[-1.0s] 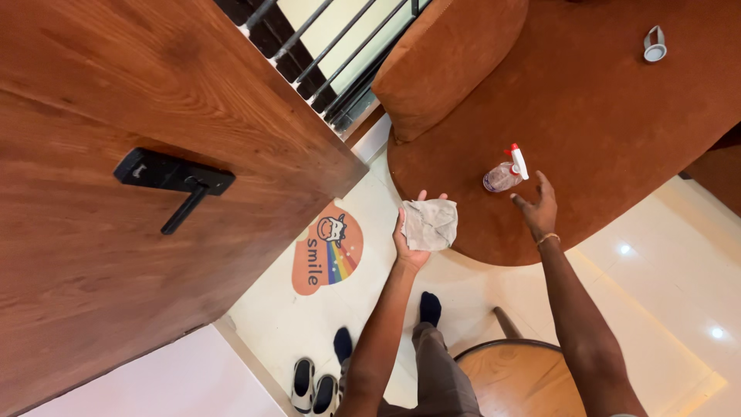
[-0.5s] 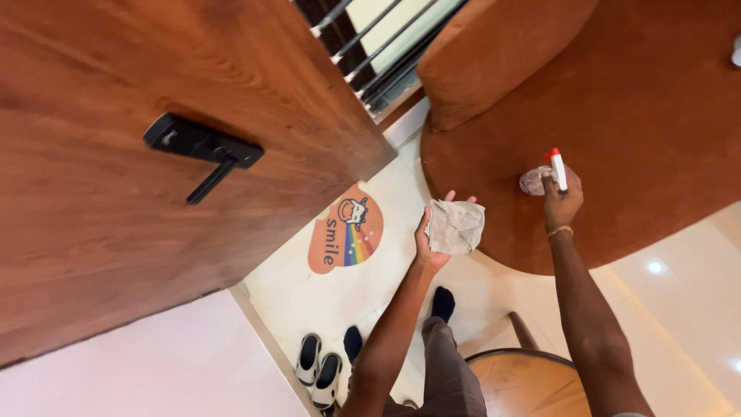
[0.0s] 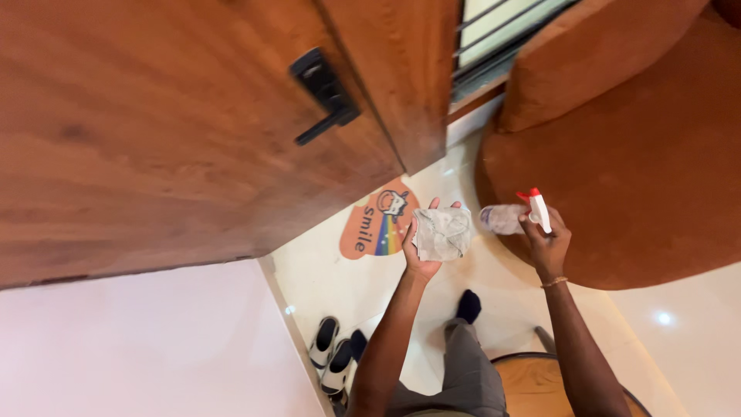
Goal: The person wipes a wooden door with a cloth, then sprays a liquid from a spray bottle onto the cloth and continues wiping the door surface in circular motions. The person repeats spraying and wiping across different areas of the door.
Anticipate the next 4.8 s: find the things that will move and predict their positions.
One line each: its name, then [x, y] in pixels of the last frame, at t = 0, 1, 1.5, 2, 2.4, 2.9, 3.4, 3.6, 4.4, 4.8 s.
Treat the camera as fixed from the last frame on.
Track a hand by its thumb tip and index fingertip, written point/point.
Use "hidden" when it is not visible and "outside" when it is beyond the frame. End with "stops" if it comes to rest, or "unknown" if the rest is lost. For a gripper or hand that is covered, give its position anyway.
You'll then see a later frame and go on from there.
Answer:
gray cleaning cloth: [441, 234] [242, 267] [207, 237] [192, 197] [194, 195] [189, 195] [186, 195] [184, 196] [170, 202] [154, 214]
clear spray bottle with red and white nozzle: [513, 218] [298, 262] [215, 229] [222, 191] [224, 179] [223, 171] [259, 170] [247, 190] [241, 165] [219, 205]
left hand: [413, 217]/[439, 199] [209, 267]/[229, 238] [173, 238]/[191, 209] [161, 202]/[174, 173] [164, 201]/[174, 174] [158, 204]/[165, 176] [156, 203]/[161, 174] [153, 204]/[159, 177] [141, 211]/[145, 182] [124, 223]/[129, 196]
right hand: [522, 217]/[530, 205] [293, 238]/[288, 219] [211, 205]/[208, 181] [217, 160]/[222, 157] [213, 154]/[221, 144] [211, 142]/[214, 136] [243, 131]/[253, 131] [224, 159]/[233, 157] [231, 116]/[242, 119] [203, 186]/[207, 179]

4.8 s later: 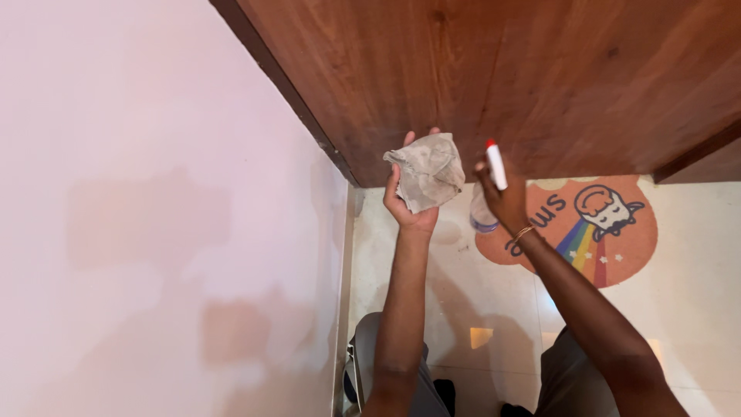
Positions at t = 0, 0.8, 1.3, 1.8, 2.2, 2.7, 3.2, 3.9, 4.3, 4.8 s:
gray cleaning cloth: [428, 171] [411, 172] [440, 183] [640, 20] [517, 44] outside outside outside outside outside
clear spray bottle with red and white nozzle: [486, 199] [431, 236] stops
left hand: [392, 163]/[411, 131] [386, 160]/[399, 138] [419, 168]/[437, 153] [430, 59]/[420, 21] outside outside outside outside outside outside
right hand: [481, 166]/[485, 158] [428, 242]/[435, 205] [479, 191]/[472, 178] [626, 66]/[663, 22] [467, 85]/[481, 40] [524, 36]/outside [547, 1]/outside outside [533, 5]/outside outside

